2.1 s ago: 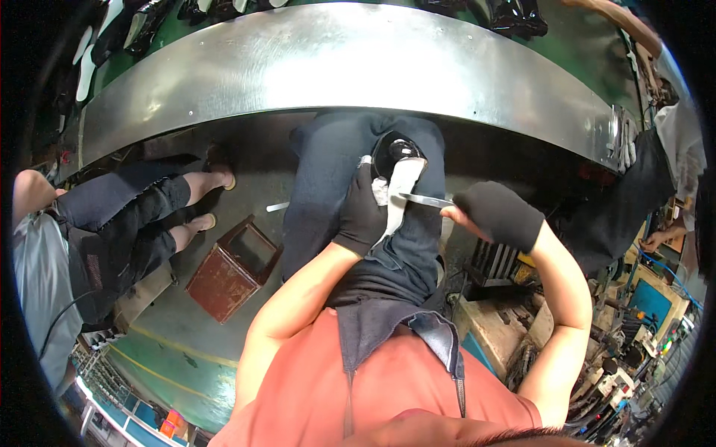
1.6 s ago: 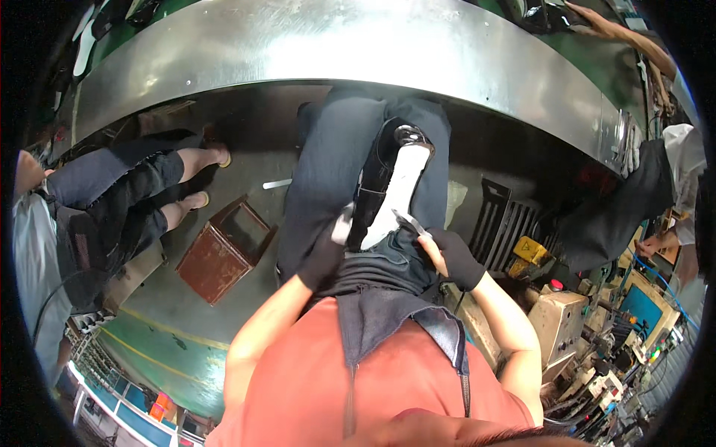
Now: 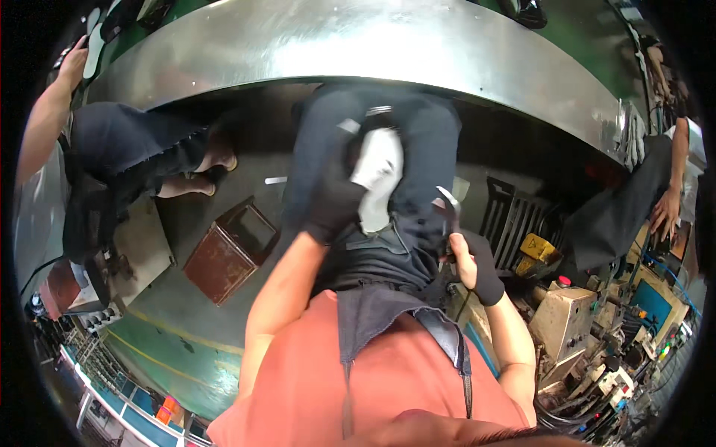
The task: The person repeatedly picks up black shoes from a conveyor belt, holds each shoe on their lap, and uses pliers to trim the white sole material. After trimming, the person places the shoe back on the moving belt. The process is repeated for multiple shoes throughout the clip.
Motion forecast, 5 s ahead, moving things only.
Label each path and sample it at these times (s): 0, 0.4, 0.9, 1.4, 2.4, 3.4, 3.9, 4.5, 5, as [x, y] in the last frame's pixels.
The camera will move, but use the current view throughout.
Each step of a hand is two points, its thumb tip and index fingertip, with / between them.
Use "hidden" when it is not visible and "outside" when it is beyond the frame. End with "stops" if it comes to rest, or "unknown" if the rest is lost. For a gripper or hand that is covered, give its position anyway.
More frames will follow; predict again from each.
metal lasting pliers: [450, 212] [393, 203] [407, 193] [408, 196] [412, 178] [437, 196] [429, 184] [422, 182] [427, 189]
glossy black shoe with white sole: [377, 173] [401, 158] [393, 154] [390, 157] [390, 156] [392, 162] [382, 159] outside outside
left hand: [385, 171]/[351, 122] [381, 205]/[364, 164] [366, 185]/[356, 162] [358, 172]/[356, 157] [351, 142]/[390, 150] [373, 154]/[383, 148] [379, 175]/[374, 136] outside [529, 15]/outside
right hand: [453, 239]/[449, 254] [413, 218]/[430, 222] [421, 210]/[432, 220] [423, 213]/[435, 219] [425, 200]/[431, 203] [447, 215]/[452, 221] [433, 205]/[429, 218] [432, 192]/[412, 200] [432, 202]/[423, 214]

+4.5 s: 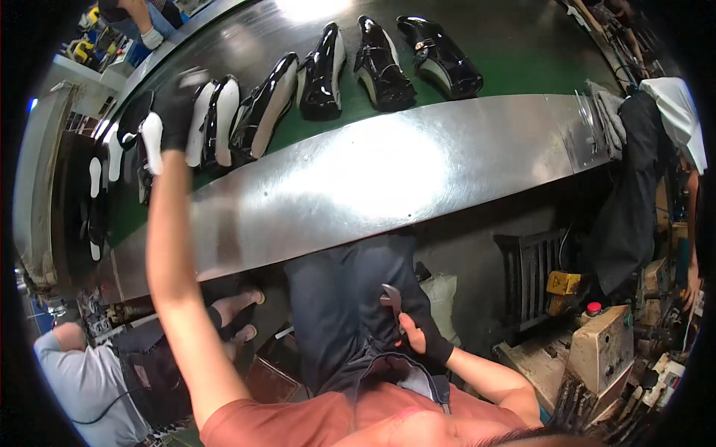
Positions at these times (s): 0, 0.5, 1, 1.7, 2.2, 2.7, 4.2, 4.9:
metal lasting pliers: [395, 306] [403, 308] [408, 307] [418, 294] [356, 320] [348, 326] [353, 322] [400, 389]
glossy black shoe with white sole: [441, 58] [441, 58] [435, 57] [288, 310] [334, 316] [333, 320] [331, 328] [346, 365]
left hand: [195, 87]/[195, 80] [437, 78]/[419, 56] [463, 80]/[416, 62] [244, 303]/[241, 282] [289, 281]/[336, 279] [301, 292]/[334, 287] [298, 314]/[340, 298] [329, 352]/[345, 326]
right hand: [403, 314]/[392, 322] [408, 320]/[407, 329] [408, 320]/[405, 327] [423, 306]/[409, 321] [365, 336]/[353, 339] [362, 327]/[344, 340] [353, 335]/[354, 349] [392, 391]/[396, 377]

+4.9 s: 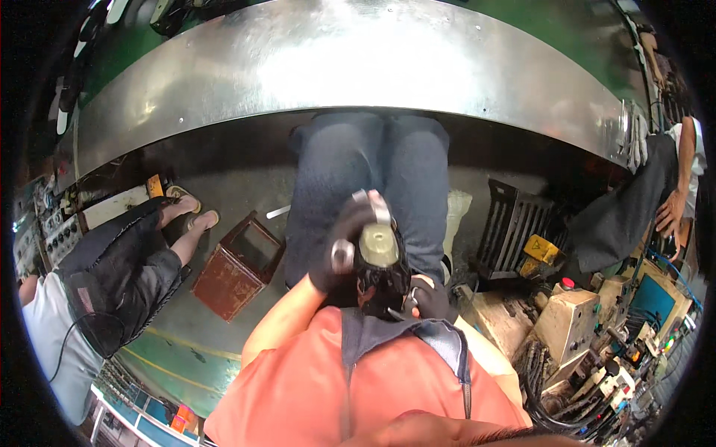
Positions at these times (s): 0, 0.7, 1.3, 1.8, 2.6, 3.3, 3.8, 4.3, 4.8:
metal lasting pliers: [409, 304] [418, 190] [411, 202] [426, 211] [423, 242] [452, 243] [402, 232] [409, 218] [419, 217]
glossy black shoe with white sole: [380, 263] [390, 205] [395, 197] [402, 193] [400, 199] [364, 235] [404, 194] [388, 181] [394, 194]
left hand: [365, 242]/[385, 211] [376, 208]/[365, 183] [390, 230]/[365, 188] [399, 192]/[373, 160] [385, 240]/[374, 221] [336, 280]/[315, 230] [382, 241]/[365, 200] [375, 213]/[357, 178] [360, 181]/[397, 184]
right hand: [400, 305]/[407, 289] [430, 201]/[410, 222] [425, 216]/[444, 211] [443, 232]/[464, 220] [432, 258]/[439, 267] [451, 260]/[453, 267] [425, 248]/[435, 246] [433, 234]/[444, 225] [431, 237]/[443, 242]

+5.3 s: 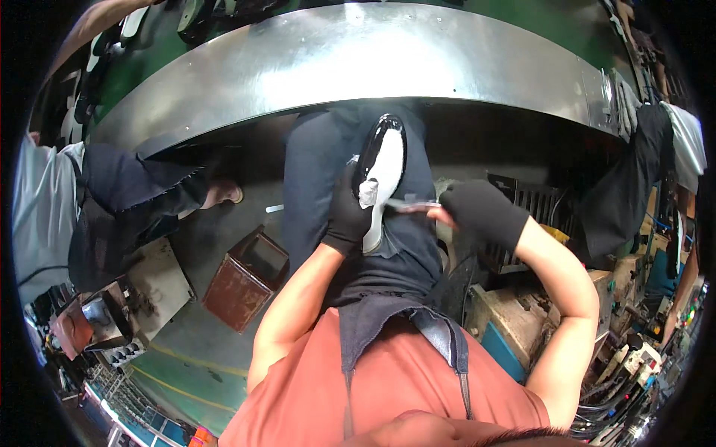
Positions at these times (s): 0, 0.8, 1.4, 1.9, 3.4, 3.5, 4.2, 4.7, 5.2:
metal lasting pliers: [409, 206] [373, 230] [358, 249] [352, 295] [413, 192] [418, 192] [386, 208] [383, 205] [373, 190]
glossy black shoe with white sole: [380, 179] [388, 182] [387, 180] [385, 179] [195, 13] stops
glossy black shoe with white sole: hidden hidden hidden hidden outside outside [367, 188] [367, 194] [369, 185]
left hand: [377, 188]/[359, 162] [398, 217]/[375, 166] [395, 221]/[369, 169] [389, 228]/[360, 174] outside [389, 2]/outside [373, 130]/[378, 136] [344, 151]/[377, 154] [353, 141]/[376, 146]
right hand: [426, 223]/[447, 216] [405, 240]/[423, 229] [384, 258]/[401, 241] [380, 274]/[396, 257] [419, 205]/[410, 221] [423, 204]/[413, 219] [397, 235]/[380, 244] [399, 212]/[378, 226] [378, 212]/[375, 220]

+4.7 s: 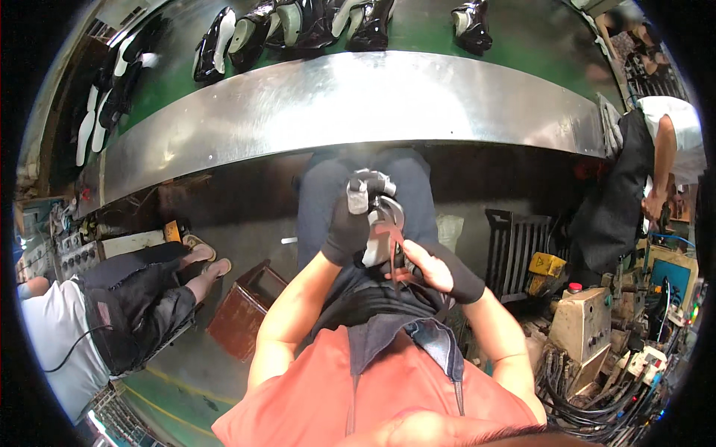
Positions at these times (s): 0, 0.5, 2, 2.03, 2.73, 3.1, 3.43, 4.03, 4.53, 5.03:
metal lasting pliers: [392, 237] [382, 225] hidden hidden [395, 288] [399, 267] [402, 247] [408, 208] [401, 225] [408, 220]
glossy black shoe with white sole: [379, 227] [380, 219] [366, 266] [363, 261] [375, 241] [373, 264] [376, 265] [382, 229] [386, 224] [392, 218]
left hand: [361, 189]/[387, 192] [366, 181]/[386, 185] [388, 326]/[391, 280] [383, 312]/[388, 271] [348, 222]/[386, 225] [338, 259]/[385, 252] [335, 244]/[374, 232] [369, 221]/[358, 204] [371, 249]/[369, 223] [382, 213]/[368, 193]
right hand: [406, 242]/[387, 256] [386, 245]/[383, 252] [409, 318]/[414, 307] [407, 312]/[410, 304] [381, 290]/[381, 278] [410, 324]/[409, 309] [409, 317]/[408, 304] [414, 214]/[409, 238] [408, 240]/[404, 251] [422, 226]/[436, 226]

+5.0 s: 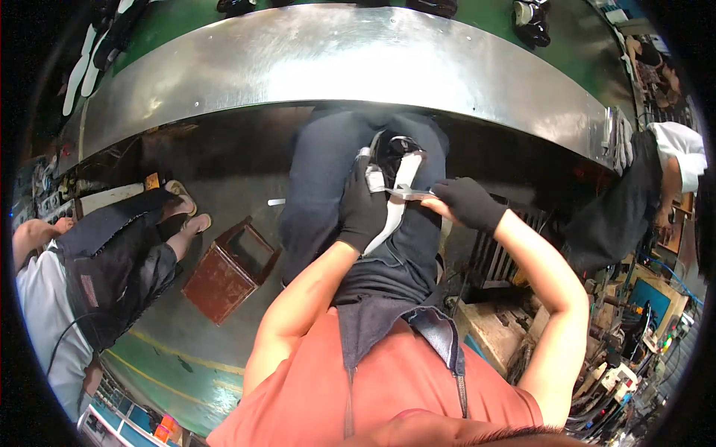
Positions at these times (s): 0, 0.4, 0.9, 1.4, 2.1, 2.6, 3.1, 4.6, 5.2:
metal lasting pliers: [411, 194] [378, 238] [398, 242] [393, 251] [405, 250] [361, 310] [439, 246] [398, 206] [393, 220]
glossy black shoe with white sole: [394, 190] [389, 185] [387, 196] [389, 197] [387, 194] [387, 195] [349, 230] [385, 181] [382, 178]
left hand: [383, 183]/[370, 159] [392, 209]/[356, 165] [354, 225]/[362, 222] [352, 227]/[364, 223] [379, 233]/[366, 208] [387, 252]/[361, 207] [323, 260]/[304, 213] [352, 170]/[389, 177] [374, 194]/[364, 164]
right hand: [426, 203]/[439, 204] [413, 236]/[427, 225] [417, 254]/[426, 257] [409, 265]/[423, 256] [421, 267]/[436, 258] [387, 295]/[401, 277] [444, 263]/[450, 270] [413, 227]/[426, 231] [414, 242]/[428, 230]

